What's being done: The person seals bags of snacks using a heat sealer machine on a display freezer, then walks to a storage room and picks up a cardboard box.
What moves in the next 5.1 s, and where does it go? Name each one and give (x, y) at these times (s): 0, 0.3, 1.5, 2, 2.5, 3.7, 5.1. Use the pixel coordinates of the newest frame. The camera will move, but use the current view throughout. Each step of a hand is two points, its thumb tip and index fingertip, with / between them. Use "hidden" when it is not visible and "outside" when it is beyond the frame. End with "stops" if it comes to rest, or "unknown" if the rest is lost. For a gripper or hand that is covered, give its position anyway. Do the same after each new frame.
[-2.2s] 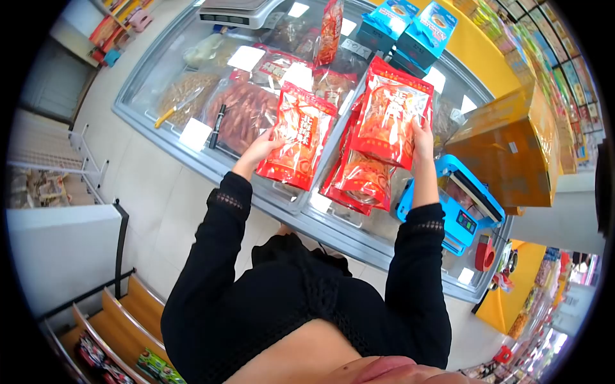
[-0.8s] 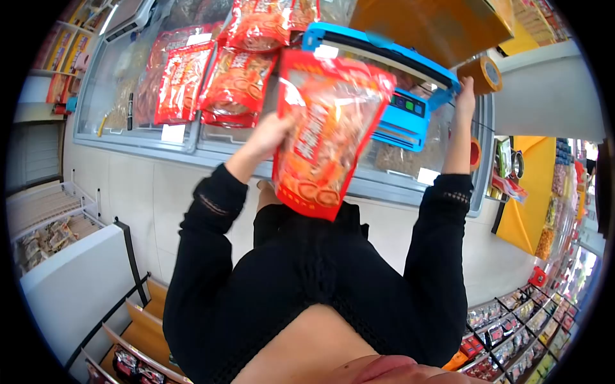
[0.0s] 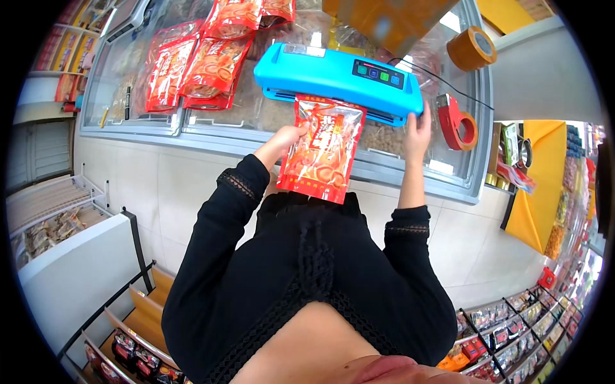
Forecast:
blue heat sealer: (338, 82) (338, 83) (339, 83) (331, 80) (325, 82) hidden hidden
left hand: (308, 127)/(312, 135) (305, 125)/(309, 132) (271, 55)/(265, 72) (270, 56)/(264, 71) (217, 190)/(212, 177) (122, 226)/(124, 228) (46, 143)/(47, 143)
right hand: (411, 113)/(423, 102) (408, 119)/(419, 110) (412, 87)/(412, 103) (391, 89)/(385, 76) (389, 90)/(388, 72) (92, 174)/(95, 173) (51, 142)/(53, 143)

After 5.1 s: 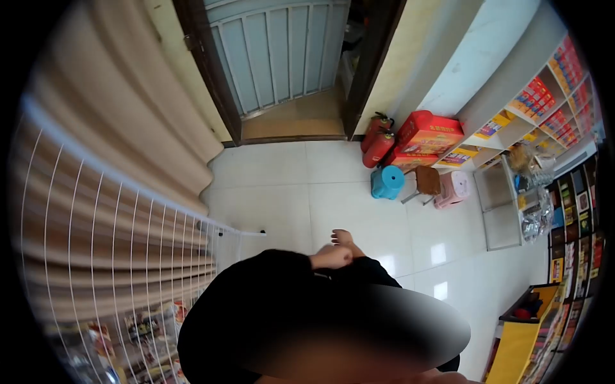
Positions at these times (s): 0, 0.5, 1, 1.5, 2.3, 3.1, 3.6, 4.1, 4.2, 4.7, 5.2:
blue metal door: (277, 48) (277, 48) outside outside (255, 26) (277, 36) stops
open cardboard box with red tape: hidden hidden hidden hidden (225, 46) (225, 46) (225, 46) (225, 46) (225, 46) (225, 46) (237, 20)
left hand: (350, 261)/(347, 260) (256, 101)/(258, 102) (283, 65)/(284, 67) (296, 57)/(296, 59) (313, 44)/(314, 45) (275, 27)/(277, 27) (242, 17)/(243, 19) (247, 18)/(249, 19) (251, 16)/(252, 16) (250, 14)/(251, 14) (251, 5)/(253, 9)
right hand: (334, 228)/(331, 230) (333, 101)/(335, 101) (345, 0)/outside outside (300, 2)/(297, 3) (286, 16)/(286, 18) (274, 11)/(275, 12) (219, 15)/(219, 17) (222, 19)/(221, 21) (221, 35)/(220, 36) (228, 12)/(229, 13)

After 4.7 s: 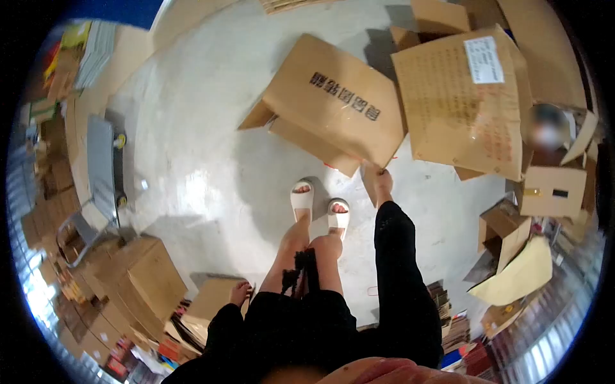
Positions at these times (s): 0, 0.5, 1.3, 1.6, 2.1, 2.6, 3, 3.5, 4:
open cardboard box with red tape: (332, 106) (233, 177) (48, 186) (37, 161) hidden hidden hidden hidden hidden
left hand: (248, 284)/(248, 282) (144, 268)/(162, 252) (31, 262)/(30, 256) unknown
right hand: (372, 167)/(378, 169) (265, 226)/(265, 218) (35, 114)/(43, 97) (71, 66)/(78, 59) unknown

